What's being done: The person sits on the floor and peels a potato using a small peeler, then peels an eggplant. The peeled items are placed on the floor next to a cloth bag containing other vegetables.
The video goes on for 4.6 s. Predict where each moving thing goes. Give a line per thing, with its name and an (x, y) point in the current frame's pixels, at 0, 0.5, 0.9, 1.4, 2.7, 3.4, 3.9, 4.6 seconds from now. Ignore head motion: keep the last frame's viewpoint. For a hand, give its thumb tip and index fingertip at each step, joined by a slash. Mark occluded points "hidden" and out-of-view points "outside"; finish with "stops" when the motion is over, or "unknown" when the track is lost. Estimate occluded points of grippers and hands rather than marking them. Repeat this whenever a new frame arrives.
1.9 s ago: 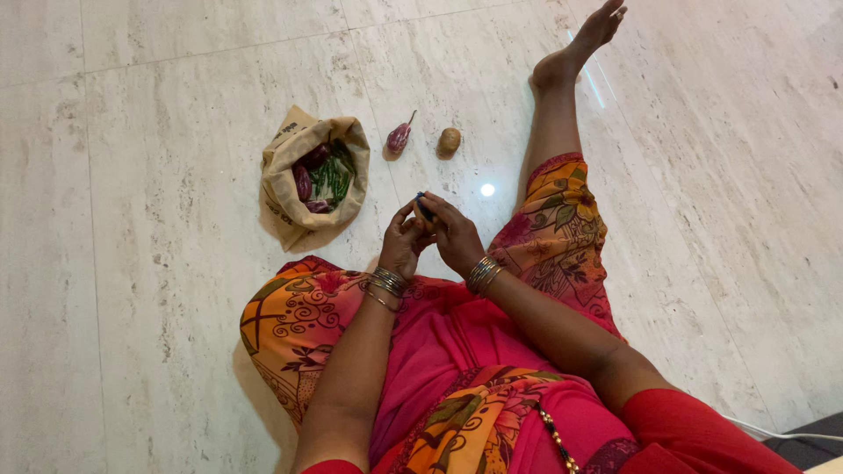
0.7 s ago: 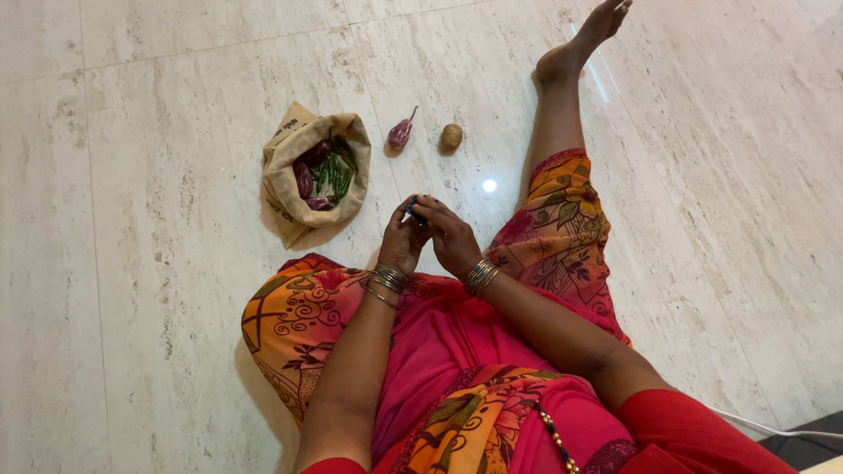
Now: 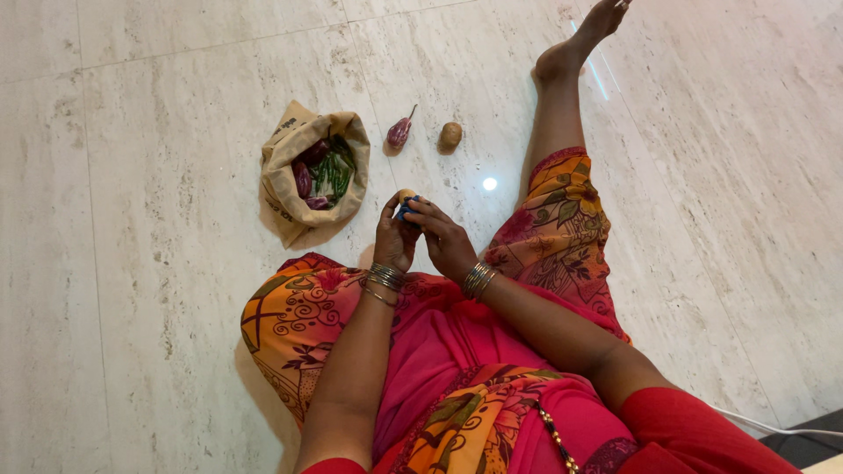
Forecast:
light brown potato: (407, 204) (428, 218) (411, 202) (432, 220) (414, 202) (427, 216) (425, 216) (407, 201)
small blue peeler: (406, 212) (425, 202) (419, 208) (429, 202) (420, 205) (427, 203) (423, 203) (414, 206)
left hand: (404, 207)/(403, 191) (426, 217)/(422, 200) (405, 207)/(404, 193) (431, 220)/(426, 204) (416, 208)/(415, 188) (425, 218)/(425, 195) (426, 217)/(423, 196) (410, 208)/(407, 187)
right hand: (426, 226)/(406, 214) (436, 213)/(425, 195) (431, 223)/(420, 209) (439, 209)/(430, 191) (437, 220)/(425, 205) (440, 215)/(427, 199) (434, 219)/(426, 202) (430, 223)/(416, 211)

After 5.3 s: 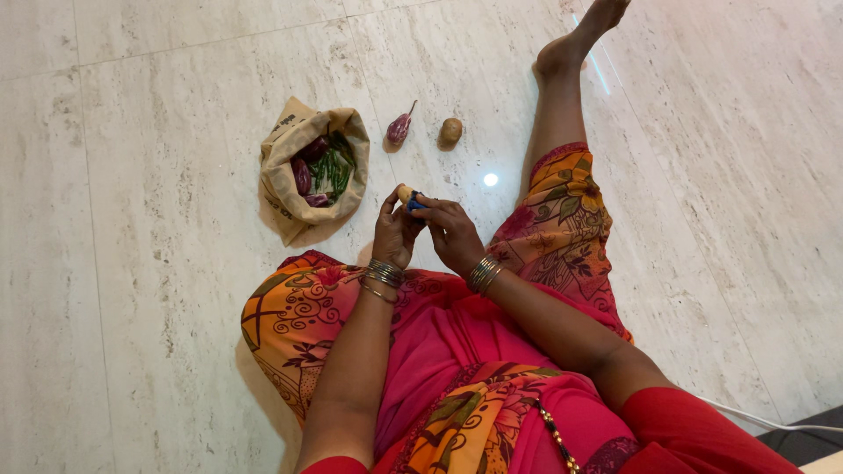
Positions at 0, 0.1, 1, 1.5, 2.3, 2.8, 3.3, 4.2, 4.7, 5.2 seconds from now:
light brown potato: (406, 198) (409, 198) (412, 200) (426, 215) (436, 218) (413, 203) (435, 220) (430, 219) (423, 214) (409, 206)
small blue peeler: (414, 204) (415, 205) (413, 208) (429, 204) (436, 199) (418, 207) (432, 204) (426, 206) (422, 206) (413, 212)
left hand: (407, 205)/(402, 186) (407, 205)/(404, 187) (406, 207)/(409, 189) (420, 217)/(421, 196) (429, 219)/(432, 198) (408, 205)/(415, 193) (429, 221)/(431, 199) (424, 217)/(424, 199) (417, 210)/(425, 197) (401, 207)/(409, 197)
right hand: (429, 221)/(417, 211) (429, 221)/(417, 211) (430, 223)/(415, 215) (439, 212)/(429, 198) (449, 206)/(435, 193) (434, 223)/(421, 215) (445, 209)/(434, 198) (435, 214)/(430, 203) (438, 215)/(427, 206) (430, 225)/(419, 217)

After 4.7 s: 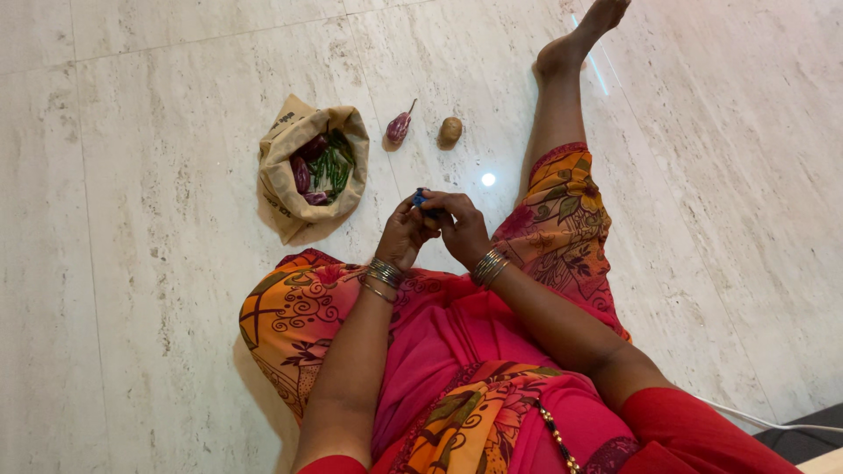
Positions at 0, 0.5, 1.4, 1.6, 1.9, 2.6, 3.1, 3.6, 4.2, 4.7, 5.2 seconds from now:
light brown potato: (424, 211) (410, 202) (407, 198) (411, 197) (431, 214) (433, 217) (412, 198) (429, 214) (433, 214) (398, 194) (369, 172)
small blue peeler: (423, 203) (414, 209) (413, 210) (416, 204) (432, 197) (431, 196) (416, 207) (432, 196) (429, 198) (393, 186) (368, 174)
left hand: (418, 207)/(426, 193) (402, 204)/(410, 193) (400, 203)/(404, 187) (407, 202)/(411, 186) (422, 213)/(431, 196) (420, 212)/(432, 198) (400, 200)/(413, 188) (418, 211)/(429, 194) (422, 205)/(431, 188) (383, 195)/(391, 169) (356, 178)/(365, 155)
right hand: (440, 212)/(428, 203) (432, 222)/(420, 214) (432, 222)/(418, 216) (433, 216)/(422, 211) (442, 205)/(433, 195) (442, 205)/(437, 197) (432, 220)/(422, 213) (441, 207)/(436, 198) (443, 207)/(433, 200) (407, 197)/(397, 187) (384, 189)/(370, 180)

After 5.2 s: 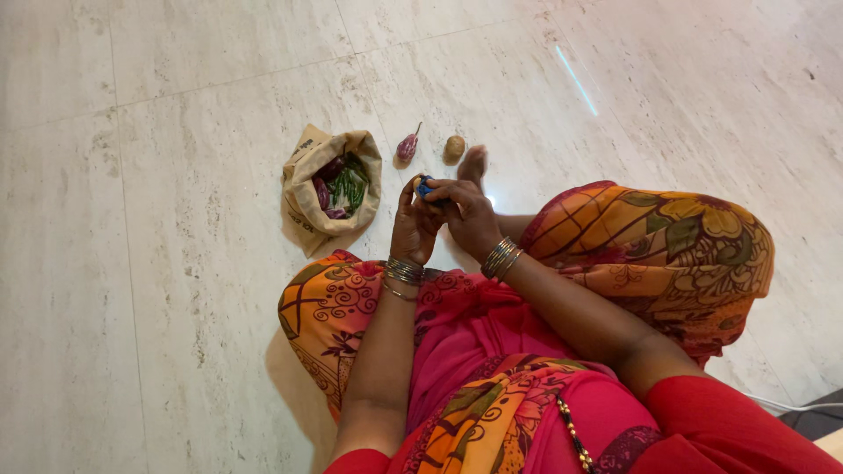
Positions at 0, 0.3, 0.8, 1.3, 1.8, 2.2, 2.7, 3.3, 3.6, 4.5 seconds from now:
light brown potato: (423, 191) (412, 174) (422, 187) (432, 165) (415, 169) (437, 178) (410, 168) (417, 173) (422, 174) (436, 190)
small blue peeler: (427, 190) (417, 167) (410, 163) (434, 144) (426, 174) (439, 159) (425, 174) (430, 175) (437, 179) (446, 175)
left hand: (411, 197)/(417, 176) (414, 184)/(402, 164) (412, 183)/(409, 164) (428, 172)/(420, 144) (411, 178)/(408, 155) (431, 185)/(427, 159) (408, 176)/(405, 155) (414, 179)/(410, 159) (423, 181)/(414, 162) (441, 191)/(432, 170)
right hand: (441, 203)/(429, 194) (436, 182)/(421, 172) (436, 175)/(418, 170) (446, 148)/(433, 141) (445, 186)/(434, 186) (452, 165)/(436, 152) (445, 179)/(426, 173) (451, 183)/(431, 173) (455, 185)/(435, 176) (456, 180)/(445, 167)

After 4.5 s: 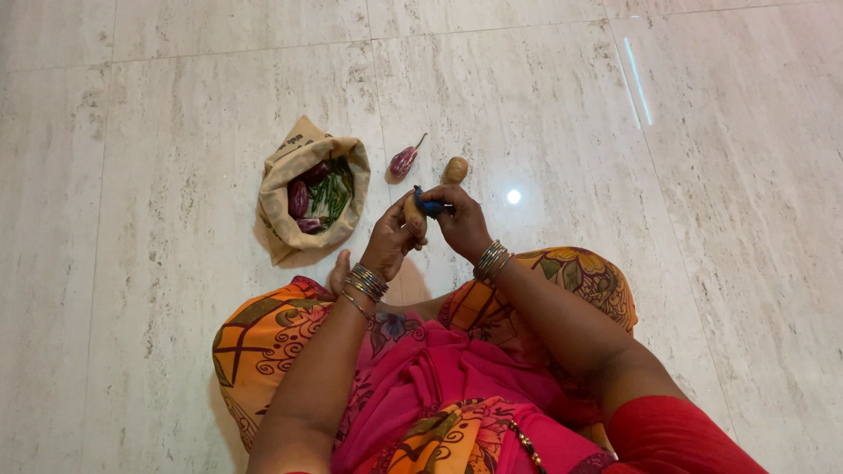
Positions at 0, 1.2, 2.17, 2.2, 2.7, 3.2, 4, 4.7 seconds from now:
small blue peeler: (427, 204) (420, 213) (423, 215) (426, 213) (423, 214) (434, 208) (433, 209) (422, 223)
left hand: (418, 220)/(416, 193) (407, 212)/(400, 187) (412, 221)/(406, 192) (417, 224)/(410, 192) (412, 221)/(407, 191) (426, 235)/(423, 200) (426, 233)/(420, 195) (416, 222)/(410, 193)
right hand: (436, 210)/(426, 196) (430, 229)/(416, 210) (431, 226)/(421, 212) (433, 224)/(423, 210) (433, 225)/(421, 211) (443, 212)/(433, 202) (443, 215)/(431, 208) (435, 230)/(424, 226)

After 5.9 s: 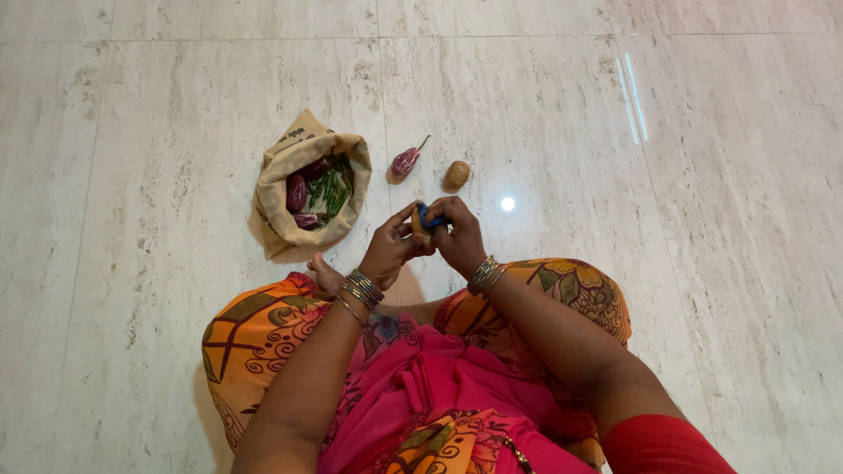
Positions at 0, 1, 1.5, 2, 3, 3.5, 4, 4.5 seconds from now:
light brown potato: (420, 226) (410, 216) (431, 231) (404, 217) (400, 218) (414, 230) (411, 226) (396, 220)
small blue peeler: (431, 219) (425, 230) (439, 218) (419, 232) (415, 233) (429, 225) (426, 226) (414, 234)
left hand: (423, 234)/(420, 203) (414, 224)/(406, 196) (430, 243)/(428, 209) (409, 224)/(402, 199) (403, 226)/(397, 204) (420, 238)/(415, 214) (406, 231)/(408, 207) (399, 224)/(397, 209)
right hand: (437, 224)/(432, 218) (435, 237)/(427, 232) (445, 222)/(440, 214) (427, 242)/(420, 239) (424, 242)/(416, 238) (434, 233)/(429, 227) (433, 234)/(427, 229) (427, 243)/(418, 240)

